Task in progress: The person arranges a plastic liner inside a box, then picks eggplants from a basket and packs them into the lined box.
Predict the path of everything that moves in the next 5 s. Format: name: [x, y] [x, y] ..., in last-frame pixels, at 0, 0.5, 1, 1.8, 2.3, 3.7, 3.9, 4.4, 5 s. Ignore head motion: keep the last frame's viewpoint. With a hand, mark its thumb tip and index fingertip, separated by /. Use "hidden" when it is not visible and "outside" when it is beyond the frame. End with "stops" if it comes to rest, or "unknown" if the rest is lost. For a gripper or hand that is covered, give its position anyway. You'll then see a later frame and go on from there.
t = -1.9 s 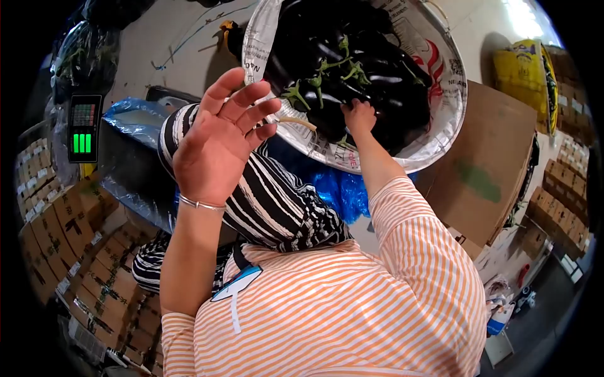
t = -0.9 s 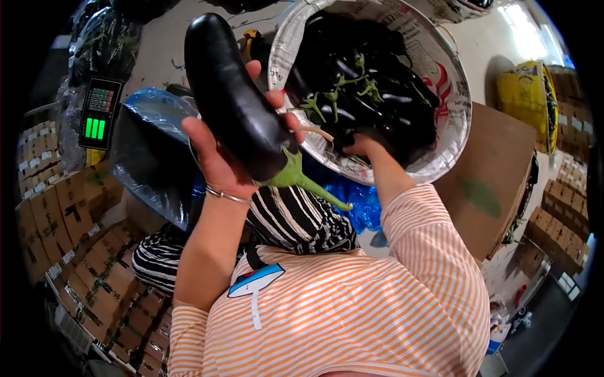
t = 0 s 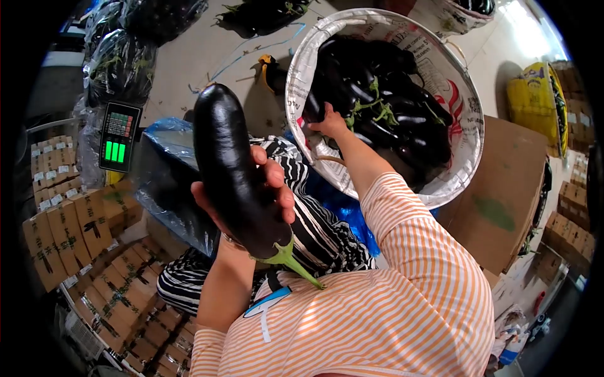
large curved dark eggplant: [236, 174] [229, 182] [239, 192] [144, 260] [104, 254] [102, 217] [104, 216] [123, 204] [108, 225]
glossy dark eggplant: [314, 104] [366, 109] [381, 151] [133, 280] [138, 225] [96, 203] [103, 199] [116, 193] [137, 197]
left hand: [190, 187]/[261, 153] [186, 186]/[248, 151] [187, 194]/[261, 149] [124, 266]/[137, 235] [102, 265]/[92, 250] [90, 227]/[93, 199] [91, 222]/[94, 196] [104, 207]/[117, 180] [91, 234]/[98, 216]
right hand: [310, 127]/[330, 105] [397, 123]/[368, 127] [421, 131]/[344, 142] [180, 301]/[154, 224] [153, 225]/[161, 205] [112, 209]/[111, 172] [115, 196]/[117, 170] [126, 200]/[134, 171] [138, 194]/[146, 163]

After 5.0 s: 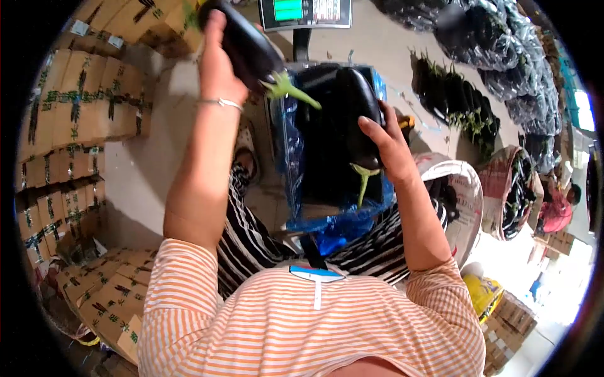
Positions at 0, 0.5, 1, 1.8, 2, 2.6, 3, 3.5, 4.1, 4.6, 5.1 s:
large curved dark eggplant: [245, 47] [259, 55] [333, 130] hidden hidden [385, 140] hidden hidden hidden hidden hidden
glossy dark eggplant: [361, 118] [346, 122] hidden hidden hidden hidden hidden hidden hidden hidden hidden
box with blue plastic liner: [330, 146] [330, 146] [330, 146] [354, 151] [361, 151] [369, 160] [368, 160] [358, 154] [343, 145] stops
left hand: [214, 15]/[248, 21] [233, 21]/[261, 27] [344, 105]/[338, 107] [325, 130]/[310, 102] [337, 132]/[319, 102] [364, 140]/[395, 117] [337, 171]/[347, 170] [314, 141]/[318, 107] [308, 122]/[311, 104] [342, 155]/[338, 125] unknown
right hand: [364, 118]/[372, 101] [340, 140]/[333, 114] [338, 144]/[336, 121] [377, 115]/[379, 114] [390, 113]/[389, 111] [422, 113]/[420, 106] [430, 114]/[425, 109] [420, 116]/[418, 110] [409, 116]/[407, 113] [405, 124]/[404, 123] [429, 121]/[426, 110]

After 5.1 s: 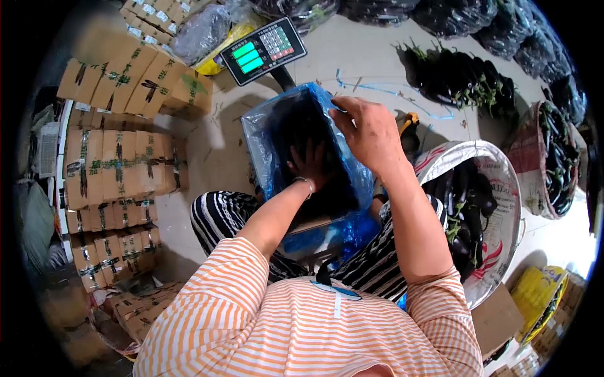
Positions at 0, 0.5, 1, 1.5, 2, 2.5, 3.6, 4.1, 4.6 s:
slender dark eggplant: hidden hidden hidden [467, 190] [467, 190] [465, 197] [459, 227] [477, 235] [429, 209]
right hand: [336, 112]/[336, 103] [346, 94]/[349, 85] [368, 82]/[374, 66] [497, 253]/[496, 248] [452, 207]/[456, 203] [455, 200]/[463, 202] [453, 252]/[446, 235] [456, 271]/[470, 248] [414, 289]/[440, 218]

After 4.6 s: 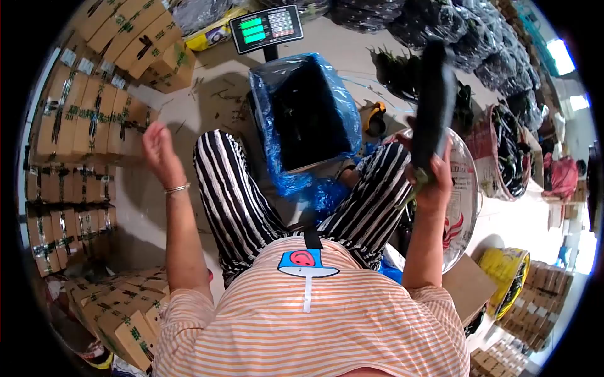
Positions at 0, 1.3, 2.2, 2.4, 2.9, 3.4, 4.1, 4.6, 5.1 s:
slender dark eggplant: [432, 106] [292, 122] [284, 117] stops
left hand: [163, 131]/[156, 123] [214, 128]/[211, 122] [230, 121]/[227, 107] [288, 109]/[281, 95] [285, 116]/[270, 105] [274, 109]/[268, 106] [265, 97]/[257, 81] [250, 118]/[244, 96] [242, 129]/[245, 110]
right hand: [438, 155]/[437, 120] [301, 114]/[298, 107] [373, 85]/[375, 81] [377, 82]/[376, 77] [359, 94]/[359, 94] [442, 170]/[441, 167] [376, 236]/[383, 230] [389, 235]/[393, 230] [415, 207]/[426, 205]

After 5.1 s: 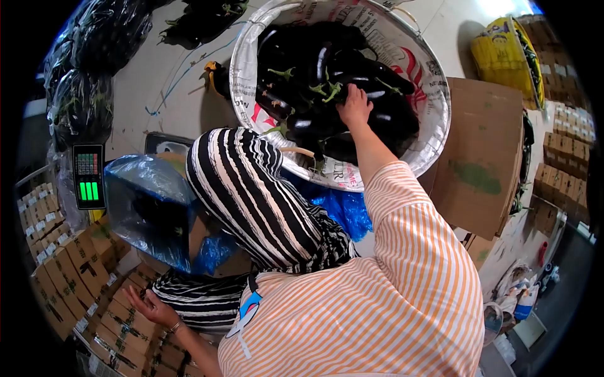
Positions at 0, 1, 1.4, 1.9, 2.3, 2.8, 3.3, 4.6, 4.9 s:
plump purple eggplant: [376, 96] [353, 86] [162, 134] [123, 283] [116, 277] [147, 211] [121, 238] [111, 251] [102, 280]
left hand: [144, 291]/[130, 286] [147, 310]/[136, 307] [126, 289]/[121, 274] [115, 278]/[113, 254] [105, 268]/[108, 244] [109, 283]/[109, 272] [113, 283]/[113, 275] [108, 264]/[103, 243] [99, 291]/[93, 266]
right hand: [342, 103]/[349, 89] [348, 103]/[354, 99] outside/[176, 1] [168, 244]/[172, 247] [145, 268]/[115, 255] [158, 210]/[146, 185] [110, 228]/[108, 210] [79, 227]/[87, 213] [161, 229]/[160, 216]

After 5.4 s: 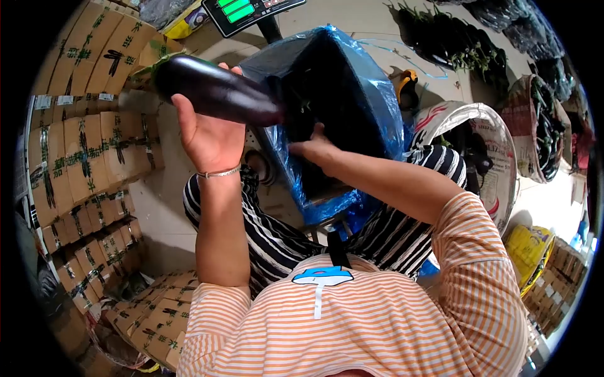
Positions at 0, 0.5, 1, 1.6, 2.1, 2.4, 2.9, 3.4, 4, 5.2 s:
slender dark eggplant: [300, 118] [329, 74] [423, 38] [445, 37] [529, 54] [495, 174] [456, 218] [519, 210] [486, 183] [460, 208]
plump purple eggplant: [219, 90] [237, 101] [302, 117] [297, 129] [298, 143] stops
left hand: [173, 101]/[203, 66] [190, 120]/[208, 69] [298, 96]/[268, 81] [325, 129]/[289, 102] [253, 126]/[230, 92] [184, 191]/[167, 174] [229, 180]/[217, 162] [218, 177]/[212, 155] [284, 72]/[284, 59] [312, 122]/[307, 102]
right hand: [286, 146]/[307, 131] [356, 84]/[342, 109] [463, 48]/[428, 65] [489, 48]/[448, 54] [536, 120]/[501, 88] [492, 188]/[481, 198] [453, 220]/[441, 227] [504, 249]/[502, 228] [491, 218]/[469, 202] [459, 212]/[439, 204]

